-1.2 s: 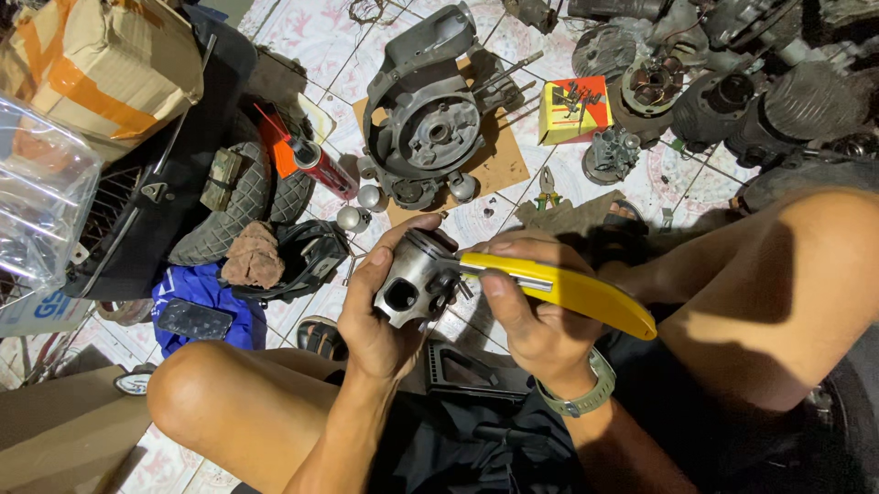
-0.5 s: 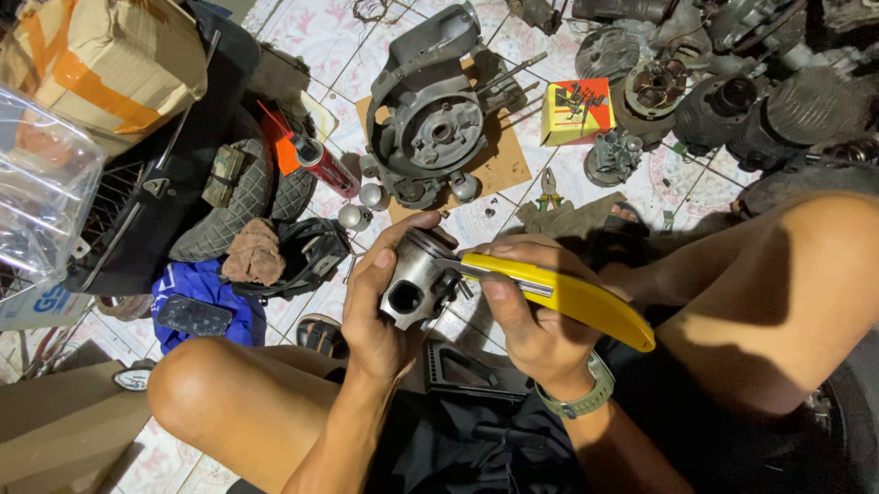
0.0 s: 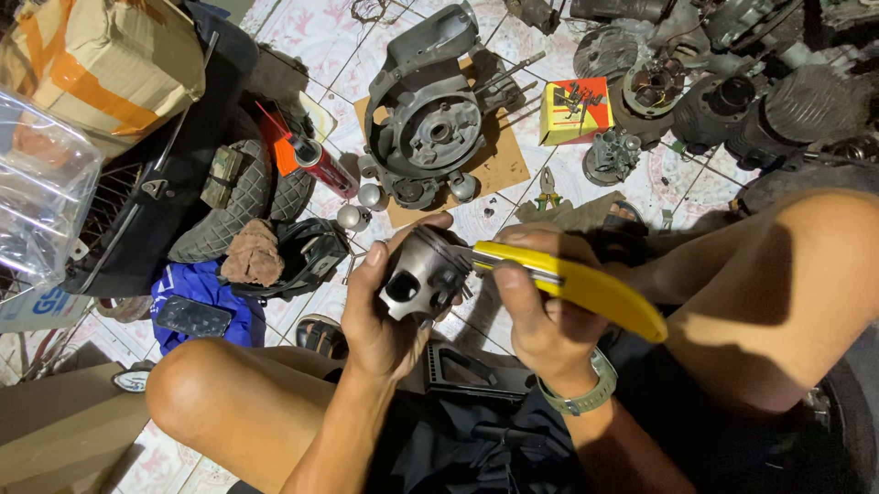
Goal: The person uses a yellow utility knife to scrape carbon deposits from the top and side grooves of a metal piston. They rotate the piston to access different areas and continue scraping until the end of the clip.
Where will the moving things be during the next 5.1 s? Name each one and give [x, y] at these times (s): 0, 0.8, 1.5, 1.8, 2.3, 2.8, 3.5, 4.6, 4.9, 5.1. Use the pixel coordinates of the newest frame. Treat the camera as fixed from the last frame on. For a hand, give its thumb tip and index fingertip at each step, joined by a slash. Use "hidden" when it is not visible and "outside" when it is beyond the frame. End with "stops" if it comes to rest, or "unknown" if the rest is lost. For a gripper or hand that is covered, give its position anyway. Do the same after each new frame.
metal piston: [424, 274] [420, 272] [427, 284] [423, 266] [437, 250] [434, 253] [424, 251] stops
yellow utility knife: [569, 284] [581, 258] [579, 237] [583, 238] [573, 246] [540, 289] [521, 297] stops
left hand: [380, 257]/[448, 220] [367, 234]/[458, 232] [376, 232]/[464, 264] [370, 227]/[453, 243] [391, 222]/[458, 231] [395, 230]/[432, 215] [385, 230]/[426, 223] [387, 239]/[414, 210] stops
right hand: [505, 268]/[516, 246] [519, 263]/[520, 241] [534, 249]/[516, 237] [543, 249]/[528, 234] [527, 251]/[526, 236] [461, 285]/[487, 263] [453, 291]/[475, 271] [445, 297]/[467, 278] stops

